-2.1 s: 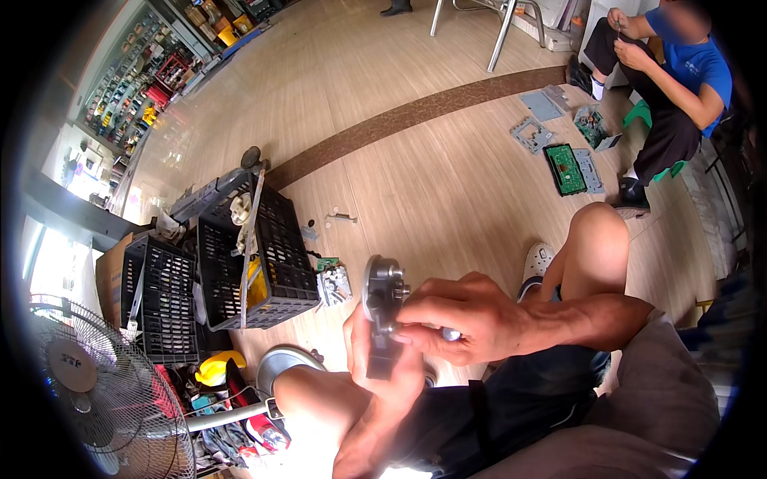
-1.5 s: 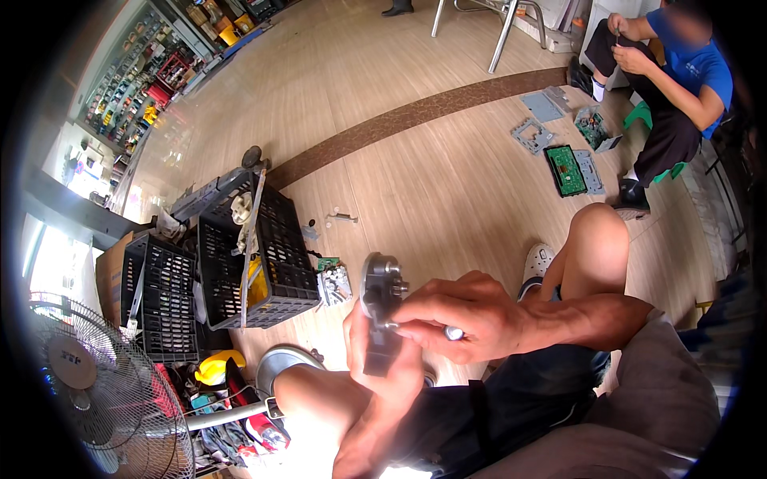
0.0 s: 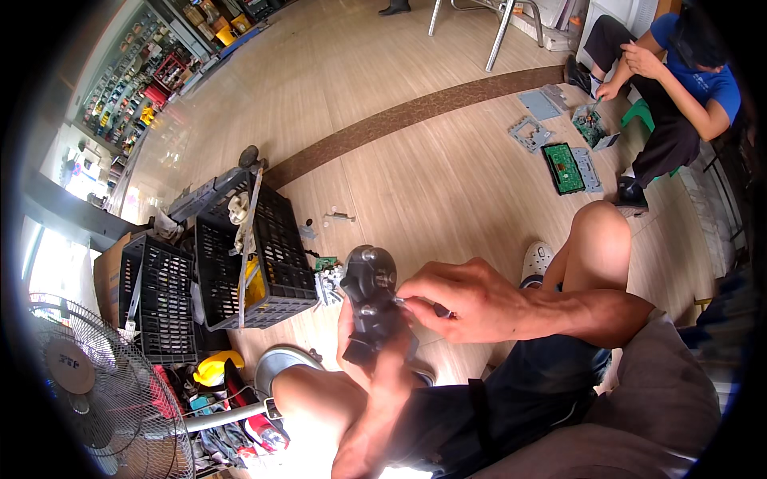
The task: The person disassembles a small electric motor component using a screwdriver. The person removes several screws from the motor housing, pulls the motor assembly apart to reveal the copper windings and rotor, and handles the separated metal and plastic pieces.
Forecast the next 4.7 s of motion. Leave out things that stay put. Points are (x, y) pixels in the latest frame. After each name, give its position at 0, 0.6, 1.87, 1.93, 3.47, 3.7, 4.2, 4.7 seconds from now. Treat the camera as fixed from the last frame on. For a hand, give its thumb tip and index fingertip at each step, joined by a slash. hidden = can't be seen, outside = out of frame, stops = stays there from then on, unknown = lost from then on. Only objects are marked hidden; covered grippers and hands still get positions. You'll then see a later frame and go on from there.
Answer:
black and silver electric motor: (373, 305) (373, 306) (373, 303) (374, 300) (361, 268) (355, 308) (355, 337) (367, 343)
red-handled screwdriver: (442, 311) (443, 310) (441, 310) (439, 306) (430, 229) (414, 269) (406, 297) (417, 307)
left hand: (398, 337)/(365, 286) (397, 340)/(372, 288) (391, 335)/(367, 282) (382, 332)/(367, 278) (486, 459)/(436, 453) (479, 462)/(439, 458) (475, 468)/(441, 460) (442, 478)/(394, 457)
right hand: (413, 306)/(407, 293) (412, 307)/(409, 295) (408, 310)/(410, 295) (406, 306)/(408, 291) (366, 220)/(369, 209) (363, 271)/(364, 260) (361, 307)/(362, 294) (374, 314)/(375, 300)

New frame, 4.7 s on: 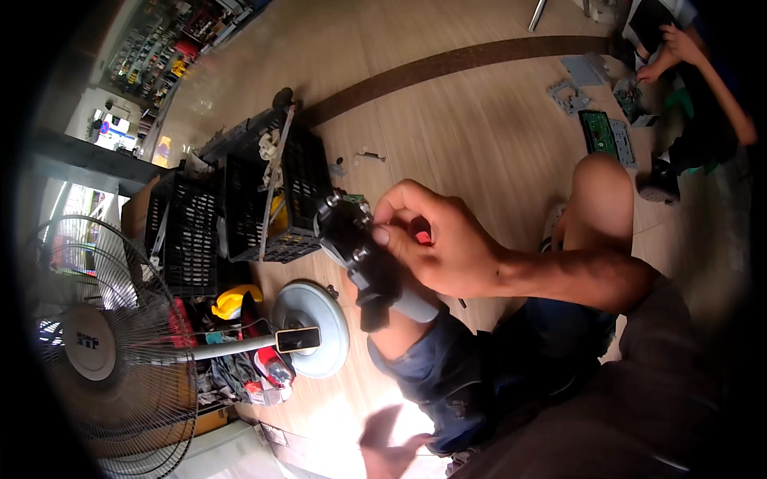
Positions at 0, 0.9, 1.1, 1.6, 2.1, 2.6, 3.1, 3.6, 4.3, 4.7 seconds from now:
black and silver electric motor: (369, 266) (394, 205) (389, 204) (375, 194) (370, 193) (366, 194) (367, 193) (368, 193) (371, 196) (351, 184)
red-handled screwdriver: (423, 235) (462, 177) (497, 132) (516, 96) (507, 125) (494, 127) (486, 128) (488, 123) (482, 124) (465, 109)
left hand: (428, 431)/(387, 400) (357, 200)/(398, 182) (342, 199)/(392, 177) (324, 190)/(380, 164) (315, 192)/(373, 163) (313, 196)/(369, 166) (315, 195)/(374, 170) (316, 196)/(375, 169) (326, 193)/(375, 173) (310, 175)/(353, 157)
right hand: (380, 237)/(383, 224) (425, 182)/(423, 160) (476, 138)/(466, 100) (508, 87)/(511, 62) (565, 109)/(546, 86) (543, 110)/(527, 92) (527, 129)/(513, 107) (509, 119)/(510, 63) (491, 118)/(495, 66) (473, 104)/(480, 61)

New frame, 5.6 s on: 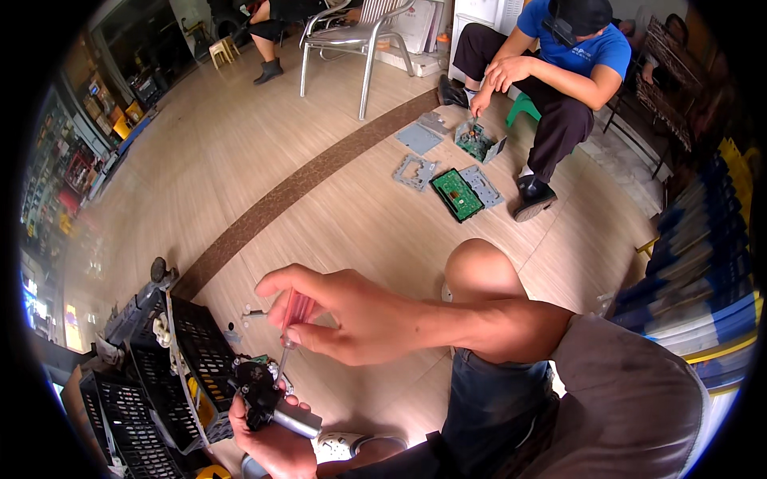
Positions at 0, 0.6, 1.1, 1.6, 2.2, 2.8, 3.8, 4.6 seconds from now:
black and silver electric motor: (265, 398) (267, 398) (272, 398) (279, 395) (291, 395) stops
red-handled screwdriver: (291, 333) (299, 338) (301, 342) (309, 341) (313, 325) (317, 328) (323, 326) (320, 334)
left hand: (232, 395)/(262, 376) (237, 394)/(265, 373) (239, 394)/(265, 373) (249, 388)/(278, 373) (255, 379)/(278, 370) (265, 372)/(286, 365) stops
right hand: (292, 334)/(270, 291) (307, 336)/(287, 298) (315, 338)/(290, 304) (318, 335)/(301, 303) (318, 320)/(303, 286) (325, 318)/(309, 284) (331, 319)/(316, 285) (330, 327)/(312, 292)

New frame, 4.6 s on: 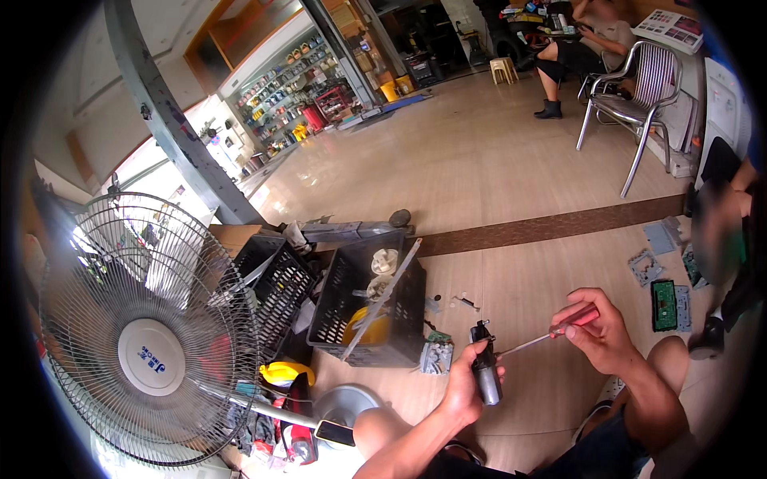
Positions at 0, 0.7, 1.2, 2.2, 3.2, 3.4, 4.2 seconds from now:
black and silver electric motor: (484, 364) (480, 364) (476, 361) (467, 352) (456, 344) (456, 343) (467, 350)
left hand: (479, 340)/(493, 348) (474, 340)/(489, 349) (471, 341)/(483, 347) (463, 346)/(471, 335) (449, 342)/(457, 329) (448, 343)/(455, 324) (454, 337)/(473, 331)
right hand: (568, 329)/(570, 301) (564, 330)/(567, 305) (561, 330)/(565, 311) (556, 331)/(565, 319) (555, 328)/(561, 312) (557, 330)/(559, 323) (561, 323)/(566, 307)

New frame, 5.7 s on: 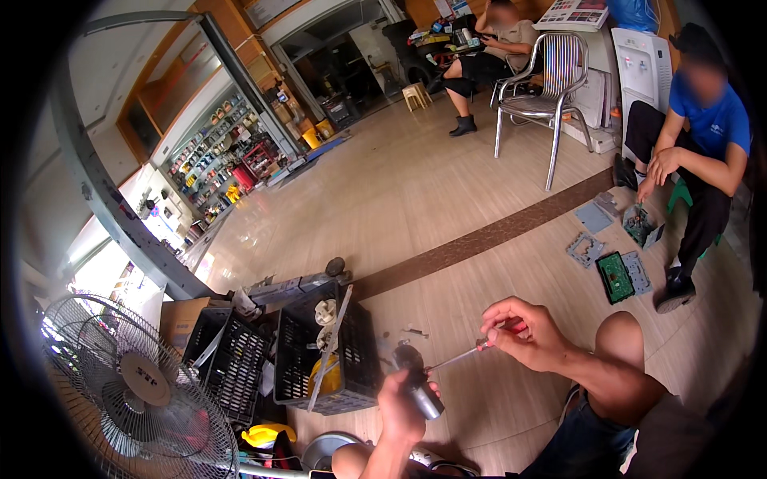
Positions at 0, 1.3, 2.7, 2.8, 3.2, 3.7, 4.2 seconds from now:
red-handled screwdriver: (483, 344) (496, 336) stops
left hand: (400, 370)/(421, 366) (405, 364)/(430, 364) (386, 363)/(421, 352) stops
right hand: (493, 332)/(487, 318) (505, 315)/(501, 302) (501, 321)/(501, 294) (502, 320)/(502, 292) (512, 305)/(506, 291) (511, 312)/(508, 303) (508, 320)/(501, 299)

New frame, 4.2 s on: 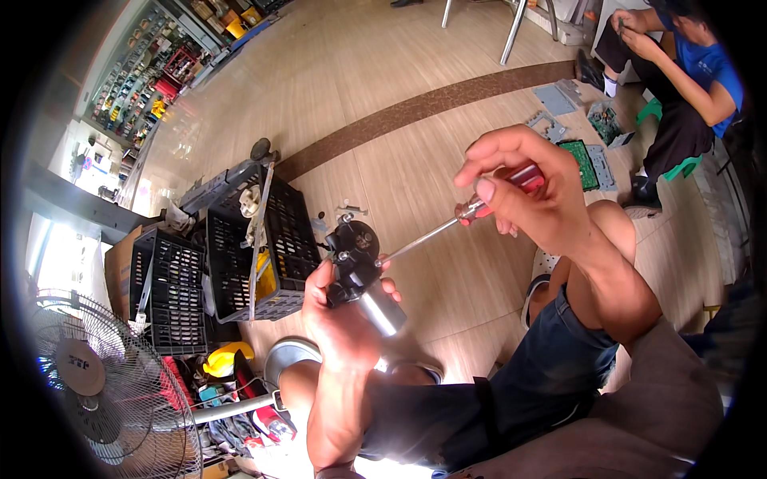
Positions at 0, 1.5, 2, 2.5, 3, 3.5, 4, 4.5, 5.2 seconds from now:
red-handled screwdriver: (470, 211) (461, 206) (461, 209) (461, 208) (486, 163) stops
left hand: (320, 263)/(365, 244) (325, 264)/(363, 247) (324, 266)/(363, 248) (323, 266)/(362, 248) (327, 270)/(371, 249) (332, 275)/(378, 255) (334, 275)/(381, 253) unknown
right hand: (485, 189)/(471, 159) (478, 191)/(476, 151) (483, 202)/(475, 153) (478, 199)/(473, 154) (522, 136)/(519, 116) (517, 141)/(517, 112) (517, 138)/(517, 112) (521, 136)/(521, 114) (525, 137)/(522, 116)

